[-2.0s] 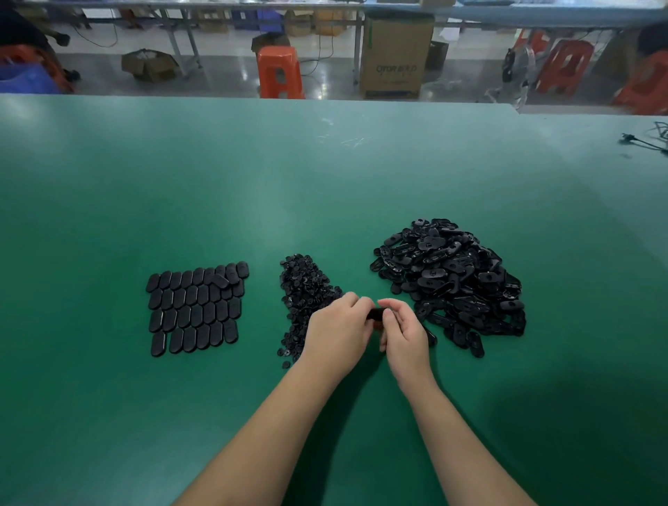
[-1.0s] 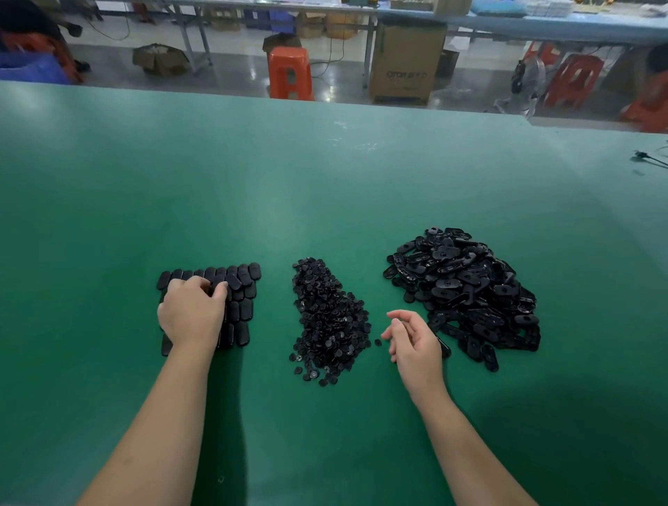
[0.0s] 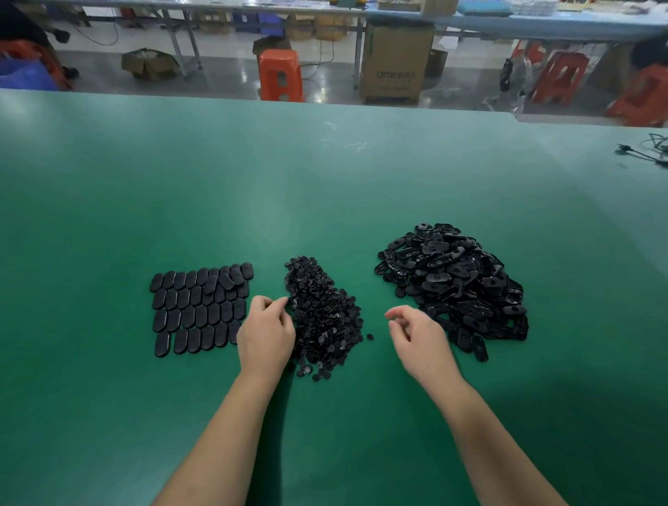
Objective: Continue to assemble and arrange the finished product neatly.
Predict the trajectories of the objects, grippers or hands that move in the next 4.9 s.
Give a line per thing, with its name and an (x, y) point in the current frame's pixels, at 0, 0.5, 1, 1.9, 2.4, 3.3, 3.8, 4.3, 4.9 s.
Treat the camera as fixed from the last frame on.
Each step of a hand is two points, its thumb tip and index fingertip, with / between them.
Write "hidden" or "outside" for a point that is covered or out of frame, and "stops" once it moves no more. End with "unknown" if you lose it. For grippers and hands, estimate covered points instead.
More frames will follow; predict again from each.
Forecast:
black oval plastic shell: hidden (413, 331) (397, 328) (375, 314) (376, 312) (382, 309) stops
left hand: (279, 311)/(283, 300) (280, 314)/(283, 304) (284, 311)/(282, 305) (279, 310)/(286, 300) (305, 296)/(304, 286) (367, 309)/(372, 310) (374, 305)/(375, 307) (379, 308)/(376, 307) (375, 312)/(375, 312)
right hand: (393, 321)/(385, 317) (406, 331)/(411, 325) (393, 327)/(392, 321) (386, 315)/(378, 306) (386, 312)/(380, 306) (387, 314)/(378, 304) (387, 316)/(378, 305) (388, 315)/(380, 307) (386, 314)/(379, 311)

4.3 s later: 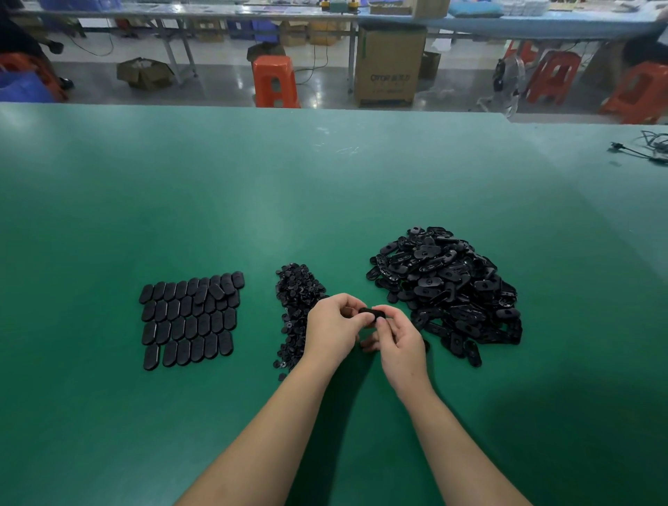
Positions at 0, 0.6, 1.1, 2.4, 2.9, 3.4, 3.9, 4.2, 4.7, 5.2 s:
black oval plastic shell: (373, 314) (375, 318) (376, 319) (174, 305) (188, 298) (192, 292) stops
black oval plastic shell: hidden hidden hidden hidden hidden hidden hidden hidden (412, 339) (393, 319)
left hand: (370, 315)/(367, 314) (366, 319)/(366, 319) (371, 320)/(366, 321) (181, 300)/(170, 304) (195, 295)/(185, 300) (270, 303)/(275, 300) (270, 327)/(274, 317) (270, 321)/(273, 323) (273, 327)/(271, 322) (279, 325)/(282, 321)
right hand: (379, 321)/(371, 314) (377, 321)/(370, 317) (376, 320)/(370, 319) (379, 319)/(370, 317) (379, 319)/(369, 317) (380, 320)/(369, 319) (373, 325)/(364, 322) (391, 329)/(381, 328) (414, 339)/(411, 327) (398, 321)/(387, 316)

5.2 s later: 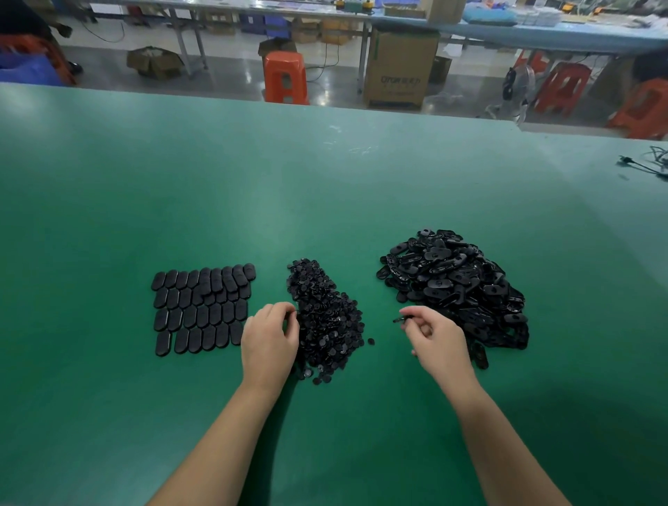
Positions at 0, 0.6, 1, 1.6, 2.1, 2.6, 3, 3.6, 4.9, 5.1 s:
black oval plastic shell: (404, 318) (387, 312) (388, 310) (379, 312) (385, 312) (385, 313) (382, 310) (385, 313) stops
left hand: (291, 318)/(293, 315) (288, 323)/(293, 316) (297, 323)/(302, 317) (363, 311)/(369, 306) (373, 312)/(379, 312) (371, 309)/(378, 310) (380, 311)/(375, 298) (384, 314)/(384, 311) stops
right hand: (409, 321)/(398, 315) (388, 317)/(389, 300) (387, 316)/(389, 315) (390, 317)/(385, 307) (387, 318)/(382, 309) (388, 318)/(381, 310) (393, 318)/(385, 311) (392, 315)/(386, 312) stops

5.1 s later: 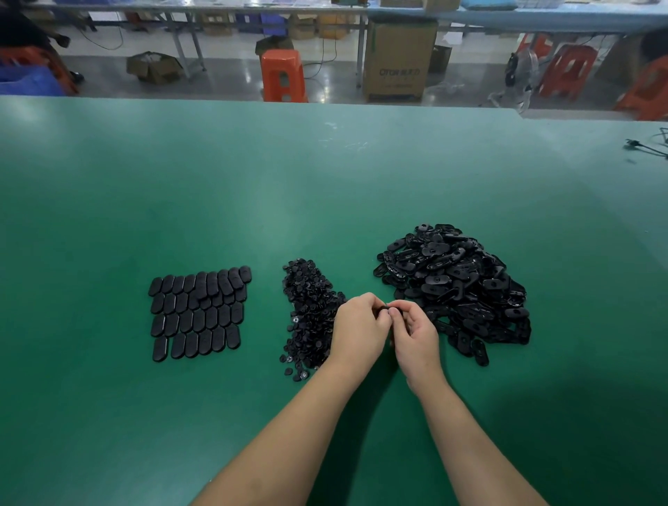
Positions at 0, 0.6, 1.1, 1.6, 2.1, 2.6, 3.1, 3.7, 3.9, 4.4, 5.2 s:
black oval plastic shell: (384, 309) (385, 314) (237, 275) (186, 289) stops
left hand: (382, 309)/(383, 312) (380, 323)/(372, 318) (241, 276)/(228, 282) (190, 290)/(179, 301) (260, 296)/(262, 296) (280, 317)/(283, 318) (285, 322)/(286, 324) (287, 329)/(287, 333) (303, 331)/(303, 333) (330, 308)/(328, 309) (314, 302)/(314, 305)
right hand: (391, 312)/(385, 307) (392, 312)/(385, 310) (391, 310)/(384, 308) (388, 311)/(382, 311) (389, 312)/(382, 313) (388, 315)/(380, 315) (387, 317)/(379, 316) (385, 316)/(376, 318) (374, 321)/(366, 328) (373, 322)/(361, 320) (382, 318)/(373, 327)

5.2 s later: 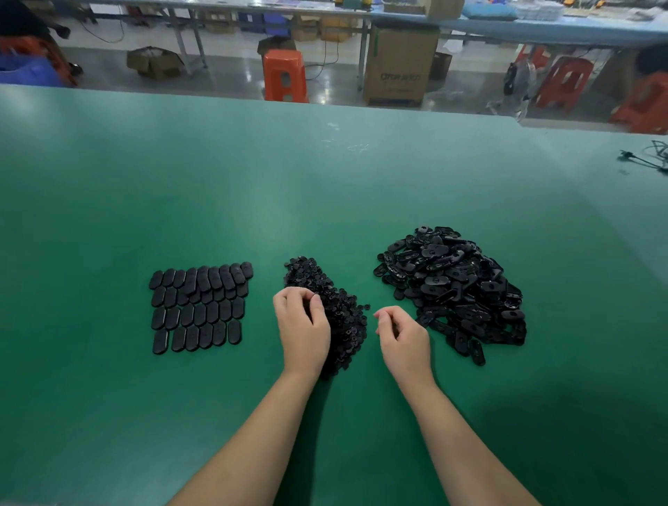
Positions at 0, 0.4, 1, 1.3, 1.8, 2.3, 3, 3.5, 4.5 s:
black oval plastic shell: hidden hidden (420, 317) (389, 298) (384, 306) (391, 305) (390, 306) (389, 311) (381, 305)
small round black button: hidden hidden hidden hidden hidden hidden (322, 287) (323, 291) (373, 302)
left hand: (315, 299)/(316, 302) (304, 302)/(304, 310) (300, 300)/(301, 308) (298, 301)/(298, 308) (304, 300)/(307, 305) (300, 286)/(305, 288) (320, 290)/(318, 292) (322, 295)/(321, 277) (370, 305)/(370, 301)
right hand: (382, 316)/(373, 325) (386, 318)/(379, 317) (419, 316)/(419, 312) (397, 303)/(386, 297) (386, 310)/(384, 299) (388, 305)/(382, 295) (383, 308)/(389, 287) (396, 305)/(394, 304) (389, 305)/(390, 292)

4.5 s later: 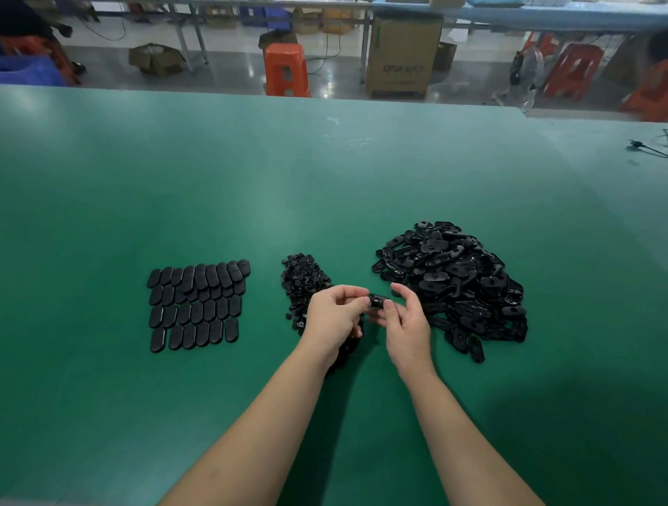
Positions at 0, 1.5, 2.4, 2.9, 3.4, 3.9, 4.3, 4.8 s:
black oval plastic shell: (378, 302) (378, 302) (384, 303) (384, 304) (291, 275) (164, 280) (175, 284) (173, 282)
left hand: (367, 302)/(367, 298) (378, 306)/(372, 304) (380, 304)/(374, 307) (377, 304)/(377, 293) (292, 278)/(284, 275) (169, 287)/(159, 293) (185, 276)/(188, 279) (288, 303)/(287, 295)
right hand: (387, 301)/(387, 289) (384, 304)/(378, 304) (386, 305)/(379, 302) (384, 301)/(380, 301) (388, 300)/(379, 296) (383, 300)/(374, 303) stops

